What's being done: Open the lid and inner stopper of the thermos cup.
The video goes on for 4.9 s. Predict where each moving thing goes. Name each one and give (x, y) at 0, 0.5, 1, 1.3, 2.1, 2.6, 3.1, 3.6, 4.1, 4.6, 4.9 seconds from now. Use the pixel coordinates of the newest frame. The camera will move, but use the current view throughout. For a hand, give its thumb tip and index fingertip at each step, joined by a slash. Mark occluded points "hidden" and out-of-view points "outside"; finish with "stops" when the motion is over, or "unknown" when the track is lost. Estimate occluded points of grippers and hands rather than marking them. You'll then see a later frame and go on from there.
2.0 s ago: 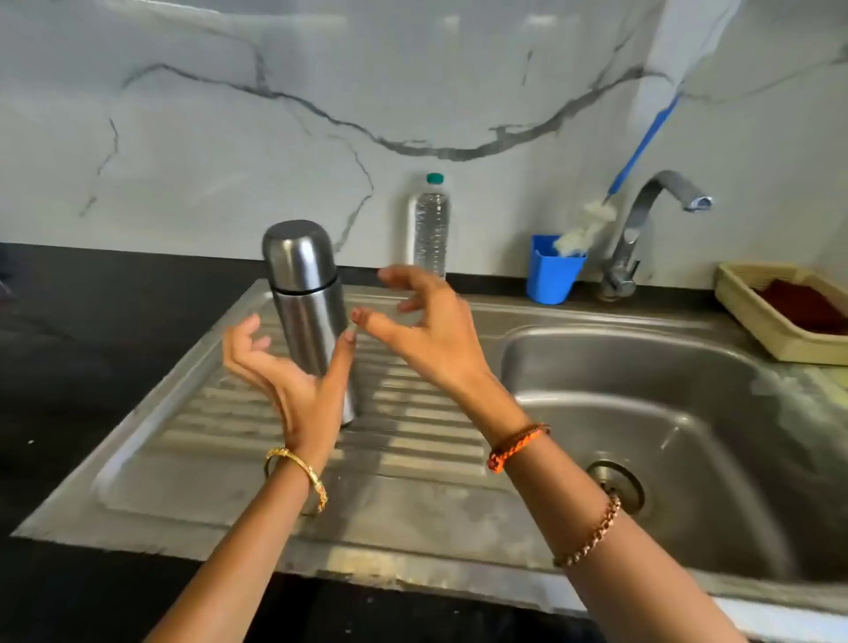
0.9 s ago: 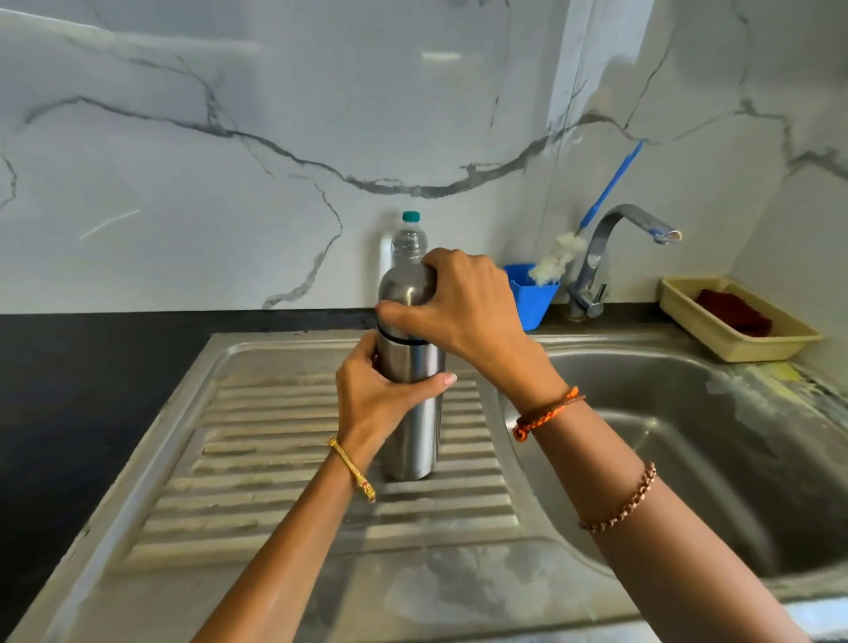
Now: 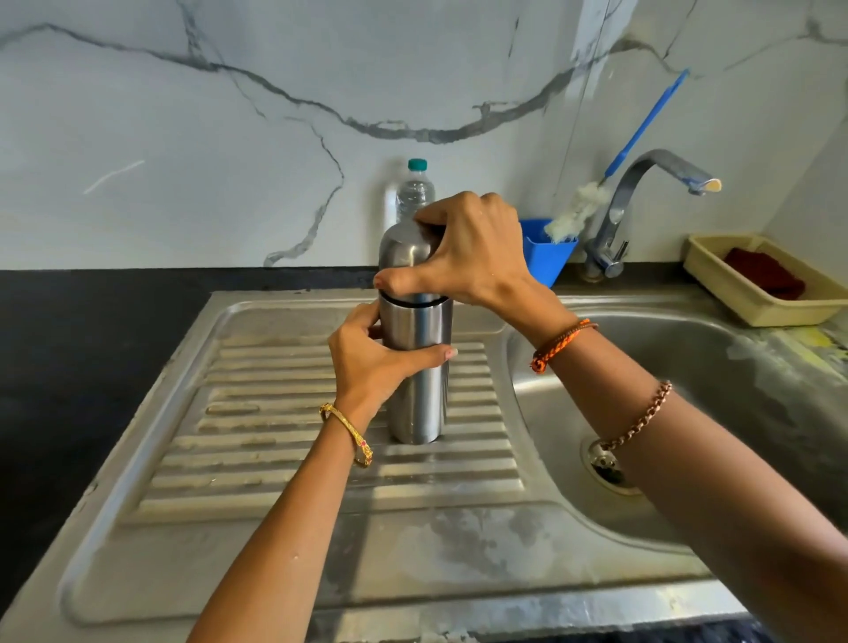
steel cup-shaped thermos lid: (412, 259) (411, 262) (410, 260) (418, 267) stops
left hand: (451, 349)/(411, 315) (445, 353)/(412, 311) (457, 360)/(417, 314) (455, 374)/(425, 328) (452, 376)/(410, 317) (448, 374)/(412, 326) (466, 368)/(393, 313) (456, 365)/(390, 321) (456, 368)/(389, 327) stops
right hand: (373, 273)/(447, 251) (372, 266)/(434, 252) (363, 260)/(381, 229) (391, 297)/(366, 247) (365, 279)/(446, 250) (378, 302)/(433, 255) (379, 291)/(427, 262) (376, 298)/(418, 240) (373, 304)/(402, 243) (367, 268)/(437, 257) (382, 287)/(399, 231)

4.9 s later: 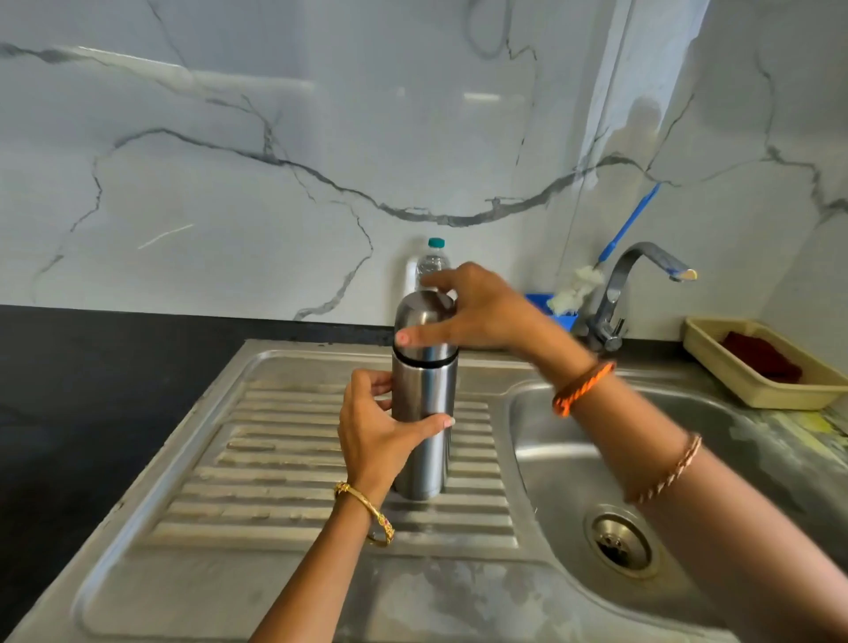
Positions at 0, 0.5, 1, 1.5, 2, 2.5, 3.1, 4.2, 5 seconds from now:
steel cup-shaped thermos lid: (425, 325) (420, 328) (426, 328) (502, 256) (466, 396) (457, 391) stops
left hand: (453, 418)/(396, 378) (454, 416)/(393, 378) (453, 418)/(395, 379) (450, 418)/(395, 365) (448, 419)/(395, 367) (449, 419)/(396, 367) (461, 403)/(403, 364) stops
right hand: (397, 338)/(415, 294) (388, 351)/(428, 311) (392, 339)/(435, 314) (489, 286)/(496, 247) (439, 422)/(460, 384) (451, 397)/(466, 354) (373, 324)/(441, 316) (432, 347)/(366, 276) (375, 331)/(438, 317)

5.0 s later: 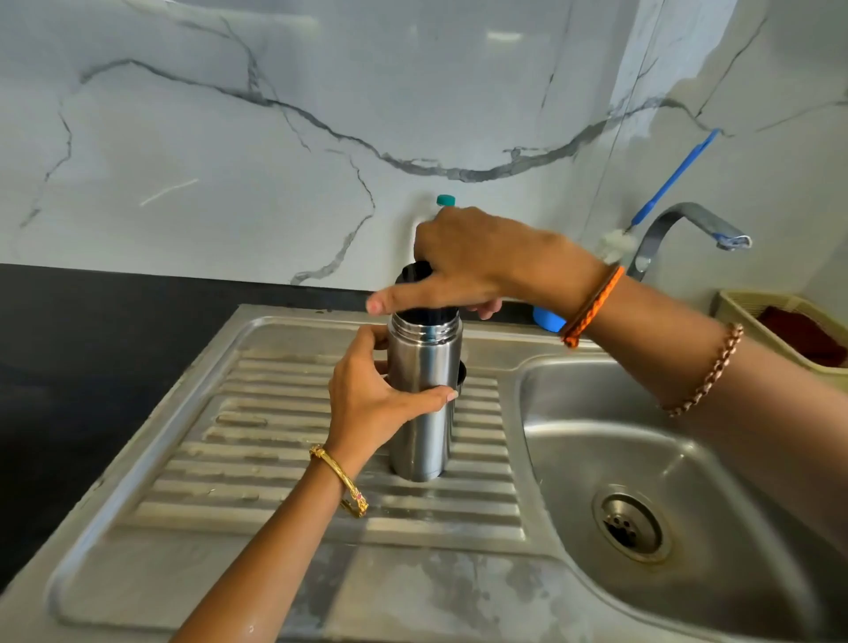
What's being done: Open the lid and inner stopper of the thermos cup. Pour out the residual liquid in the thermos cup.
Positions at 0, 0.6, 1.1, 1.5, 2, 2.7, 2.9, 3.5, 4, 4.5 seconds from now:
stainless steel thermos body: (423, 398) (423, 396) (423, 396) (422, 396) (423, 384) (426, 383) (426, 380) (427, 389) (578, 459) (717, 460)
black thermos stopper: (424, 294) (425, 297) (425, 286) (422, 288) (477, 249) (465, 414) stops
left hand: (453, 391)/(401, 338) (454, 390)/(401, 336) (452, 393)/(401, 338) (452, 396)/(403, 342) (450, 395)/(407, 342) (459, 399)/(408, 340) (456, 398)/(408, 342) (460, 423)/(419, 371) (613, 536)/(575, 435) (665, 551)/(619, 483)
right hand: (367, 306)/(444, 291) (361, 301)/(441, 269) (407, 314)/(378, 256) (403, 323)/(407, 289) (480, 307)/(462, 231) (451, 444)/(466, 387) (452, 448)/(470, 385) (454, 383)/(461, 314) (565, 418)/(597, 352) (774, 382)/(784, 386)

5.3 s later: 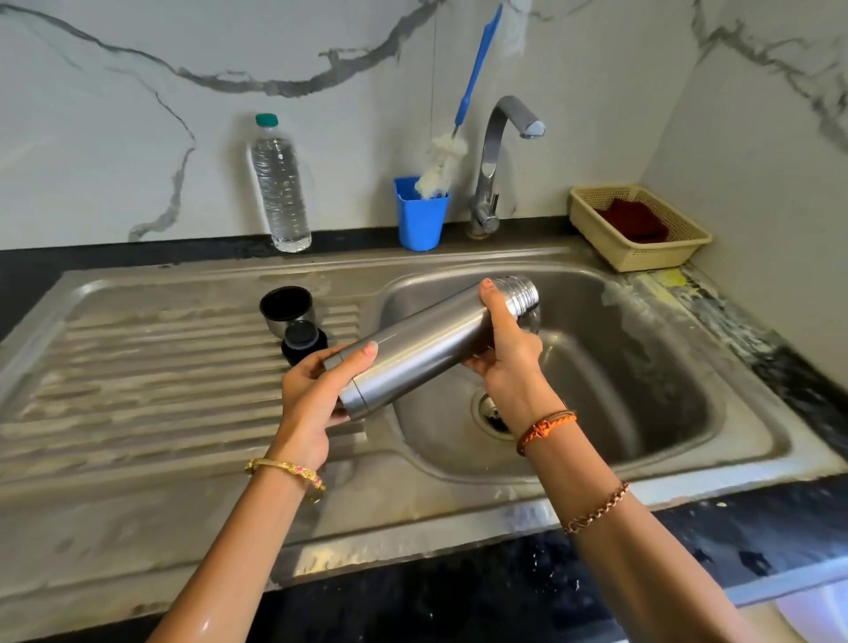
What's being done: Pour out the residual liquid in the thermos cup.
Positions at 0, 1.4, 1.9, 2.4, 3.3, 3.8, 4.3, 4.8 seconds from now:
stainless steel thermos body: (431, 345) (432, 349) (433, 348) (465, 336) (493, 335) (495, 293) (312, 333) (177, 318)
left hand: (372, 347)/(361, 343) (381, 327)/(369, 334) (395, 319)/(369, 343) (476, 295)/(441, 287) (476, 312)/(445, 293) (498, 379)/(462, 307) (360, 362)/(290, 310) (224, 335)/(160, 299)
right hand: (473, 286)/(493, 320) (480, 298)/(489, 336) (487, 306)/(483, 338) (522, 325)/(490, 345) (555, 304)/(524, 329) (486, 244)/(511, 214) (284, 325)/(291, 242) (123, 296)/(151, 243)

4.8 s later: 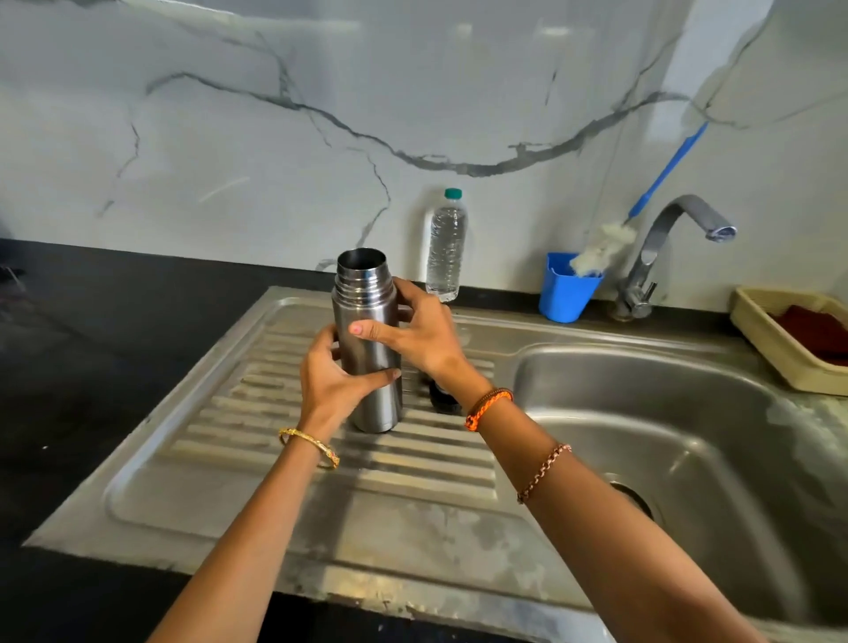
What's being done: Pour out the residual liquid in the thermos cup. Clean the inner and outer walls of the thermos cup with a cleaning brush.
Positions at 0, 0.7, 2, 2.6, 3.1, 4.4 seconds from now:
stainless steel thermos body: (370, 347) (368, 346) (368, 346) (368, 346) (368, 346) (452, 226)
blue and white bottle brush: (624, 223) (624, 223) (626, 213) (696, 151) (728, 320) (781, 328)
left hand: (397, 368)/(356, 329) (389, 369)/(323, 322) (498, 379)/(496, 374) (505, 376)/(495, 377) (528, 391)/(513, 396) (485, 263)/(473, 187)
right hand: (349, 325)/(370, 287) (443, 294)/(449, 288) (670, 174)/(663, 176) (776, 113)/(762, 119) (791, 380)/(761, 382) outside/(828, 390)

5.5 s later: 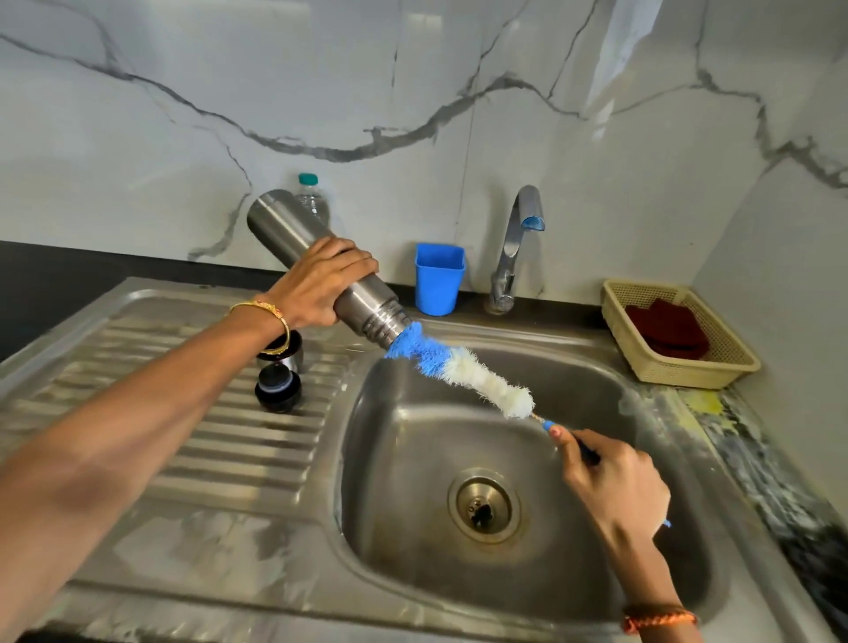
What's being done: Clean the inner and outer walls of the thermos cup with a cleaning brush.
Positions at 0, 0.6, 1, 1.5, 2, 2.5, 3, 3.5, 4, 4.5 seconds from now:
stainless steel thermos body: (327, 268) (351, 261) (380, 272) (381, 251) (379, 245) (370, 280) (393, 242) (379, 268) (369, 264) (362, 260)
blue and white bottle brush: (519, 404) (464, 388) (438, 336) (448, 350) (460, 350) (440, 373) (448, 369) (442, 370) (442, 347) (440, 344)
left hand: (333, 314)/(373, 263) (363, 308)/(394, 263) (393, 309)/(423, 268) (398, 283)/(432, 257) (406, 275)/(435, 250) (392, 298)/(423, 277) (382, 300)/(371, 239) (408, 249)/(401, 267) (398, 236)/(395, 261) (390, 235)/(390, 256)
right hand: (553, 417)/(561, 436) (493, 402)/(498, 448) (452, 344)/(449, 387) (475, 363)/(467, 397) (495, 368)/(483, 412) (457, 386)/(457, 421) (461, 377)/(457, 416) (443, 393)/(459, 417) (466, 388)/(472, 415) (473, 384)/(472, 408)

